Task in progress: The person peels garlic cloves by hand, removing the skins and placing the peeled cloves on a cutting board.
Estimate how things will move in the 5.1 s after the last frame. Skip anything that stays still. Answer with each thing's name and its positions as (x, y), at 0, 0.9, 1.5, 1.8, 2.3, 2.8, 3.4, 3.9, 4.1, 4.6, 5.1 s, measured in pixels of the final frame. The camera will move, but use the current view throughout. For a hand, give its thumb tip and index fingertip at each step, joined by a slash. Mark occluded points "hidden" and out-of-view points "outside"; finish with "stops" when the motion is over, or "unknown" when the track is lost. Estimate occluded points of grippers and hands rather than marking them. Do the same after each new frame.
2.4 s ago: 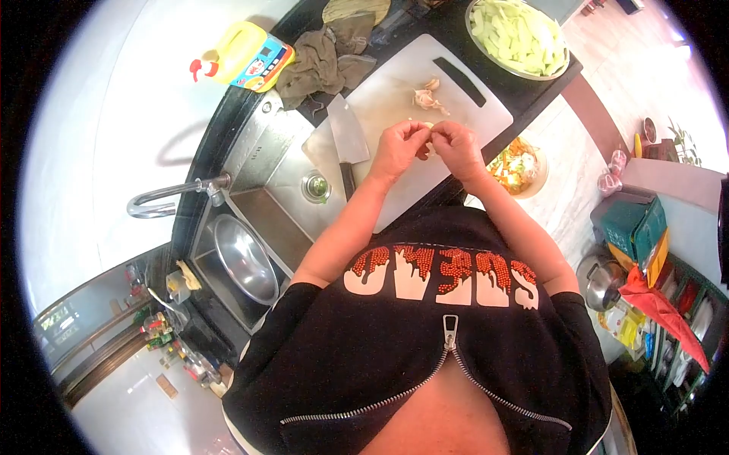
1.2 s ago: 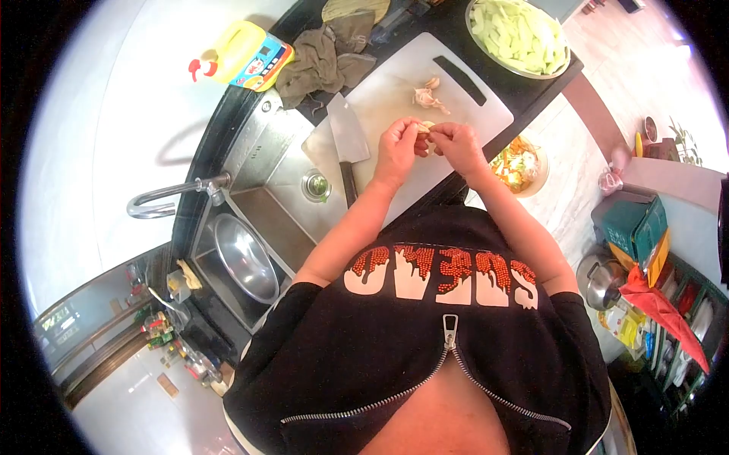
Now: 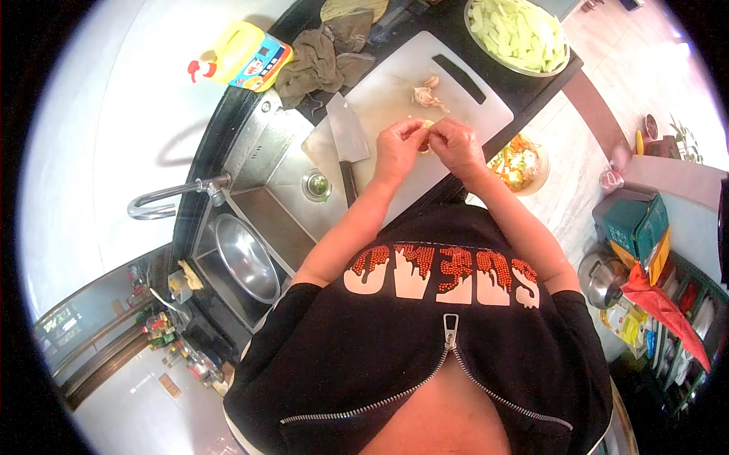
garlic clove: (428, 130) (426, 127) (419, 126) (417, 124) (429, 131) (423, 128) (426, 129) (431, 132) (428, 132) (413, 130) (405, 134)
left hand: (427, 129)/(427, 125) (416, 128)/(420, 122) (415, 136)/(416, 129) (416, 131)/(415, 122) (424, 135)/(428, 131) (417, 128)/(425, 128) (423, 130)/(425, 126) (425, 133)/(428, 131) (422, 129)/(427, 127) (406, 128)/(411, 125) (402, 136)/(402, 133)
right hand: (435, 134)/(434, 134) (433, 129)/(429, 132) (436, 129)/(433, 131) (438, 131)/(436, 131) (435, 136)/(434, 134) (438, 131)/(436, 131) (432, 130)/(432, 128) (436, 132)/(433, 133) (436, 129)/(432, 131) (459, 125)/(455, 125) (534, 170)/(533, 163)

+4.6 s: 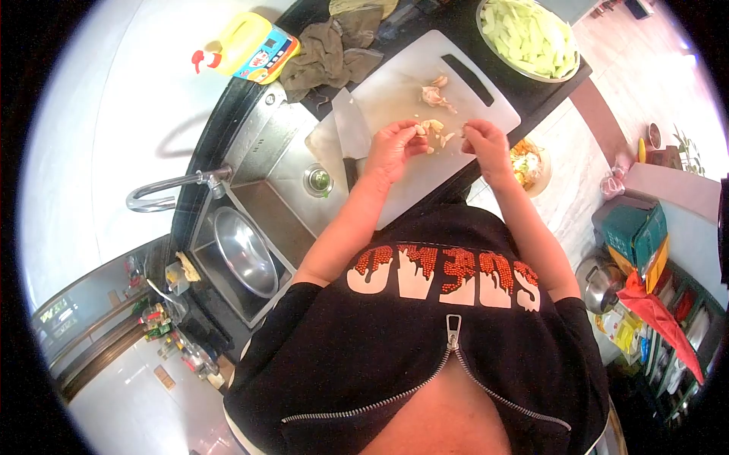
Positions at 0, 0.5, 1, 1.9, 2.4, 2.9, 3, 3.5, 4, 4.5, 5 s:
large garlic clove: (442, 101) (442, 101) (442, 101) (433, 116) (430, 118) (436, 123) (436, 124) (435, 124) (438, 124) (431, 128) (430, 123)
left hand: (413, 128)/(418, 125) (409, 135)/(409, 132) (415, 116)/(418, 107) (435, 119)/(432, 107) (427, 120)/(434, 121) (428, 123)/(433, 122) (429, 125)/(434, 124) (436, 131)/(434, 131) (428, 122)/(436, 126) (425, 125)/(437, 123) (419, 123)/(422, 118)
right hand: (467, 127)/(462, 126) (538, 174)/(537, 167) (543, 162)/(546, 165) (444, 117)/(445, 98) (444, 123)/(439, 124) (442, 132)/(441, 134) (444, 133)/(443, 135) (445, 133)/(450, 136) (447, 131)/(450, 130) (447, 140)/(443, 134) (445, 136)/(446, 135)

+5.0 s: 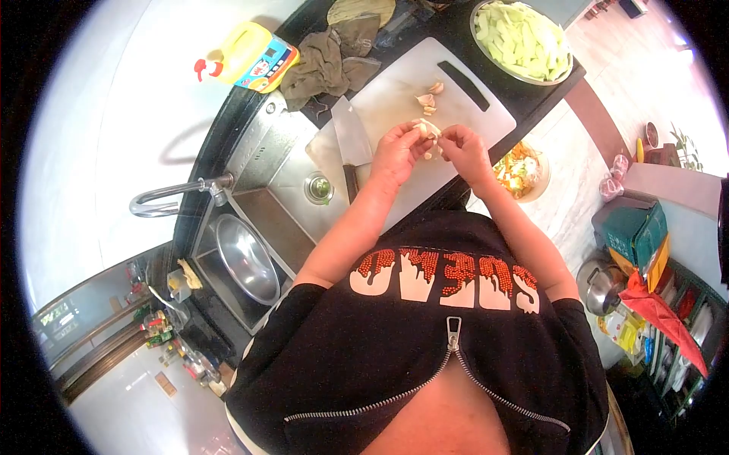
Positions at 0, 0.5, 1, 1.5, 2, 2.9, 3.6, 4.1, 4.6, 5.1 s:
large garlic clove: (427, 129) (425, 129) (437, 132) (433, 134) (432, 136) (440, 139) (435, 135) stops
left hand: (416, 129)/(420, 124) (419, 131)/(419, 123) (438, 136)/(434, 128) (423, 132)/(426, 129) (420, 132)/(423, 127) (436, 141)/(438, 136) (432, 137)/(433, 136) stops

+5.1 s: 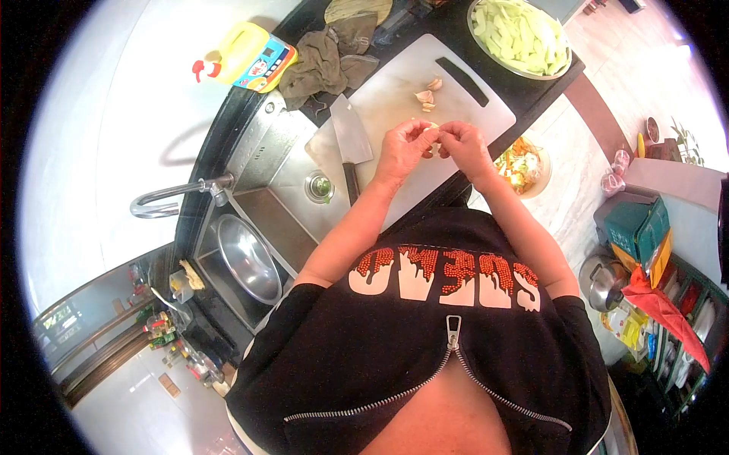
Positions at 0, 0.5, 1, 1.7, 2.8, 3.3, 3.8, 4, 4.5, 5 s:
large garlic clove: (433, 131) (427, 131) (424, 134) (417, 135) hidden hidden hidden hidden hidden hidden
small garlic clove: (428, 105) (428, 105) (428, 105) (428, 105) hidden (413, 118) (417, 117) (417, 117) (427, 121) (428, 122)
left hand: (434, 130)/(434, 128) (419, 129)/(423, 123) (426, 134)/(430, 129) (416, 140)/(415, 132) (431, 108)/(432, 103) (406, 115)/(410, 115) (410, 119)/(415, 114) (412, 122)/(417, 116) (425, 125)/(427, 120) (428, 126)/(428, 121)
right hand: (440, 132)/(437, 137) (445, 129)/(441, 133) (472, 127)/(468, 126) (449, 124)/(451, 119) (544, 167)/(546, 160) (548, 174)/(550, 171) (550, 176)/(547, 172) (551, 176)/(551, 177) (453, 133)/(455, 131) (435, 132)/(436, 129)

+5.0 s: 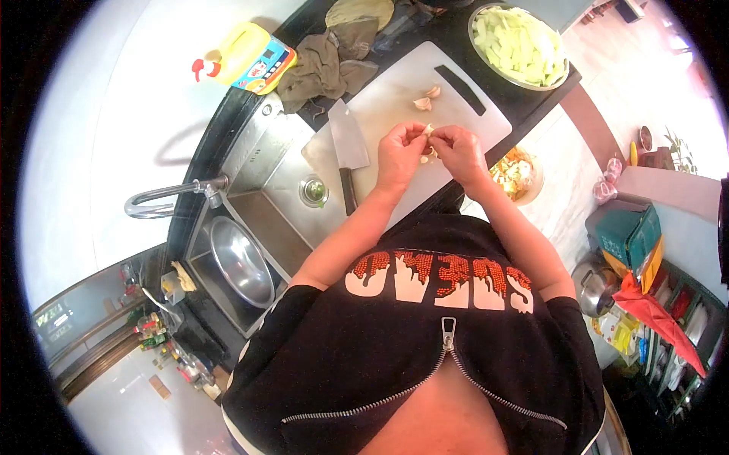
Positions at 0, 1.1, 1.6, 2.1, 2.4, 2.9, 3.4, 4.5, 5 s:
left hand: (426, 134)/(426, 129) (431, 136)/(432, 133) (423, 136)/(428, 131) (428, 139)/(430, 138) (427, 137)/(430, 137) (426, 144)/(427, 144) (417, 134)/(420, 133) (414, 135)/(419, 133) (427, 139)/(429, 136)
right hand: (434, 141)/(434, 138) (438, 144)/(437, 143) (436, 141)/(434, 145) (436, 144)/(436, 144) (436, 142)/(435, 143) (434, 147)/(433, 149) (442, 141)/(439, 147) (534, 169)/(540, 174) (435, 144)/(435, 140)

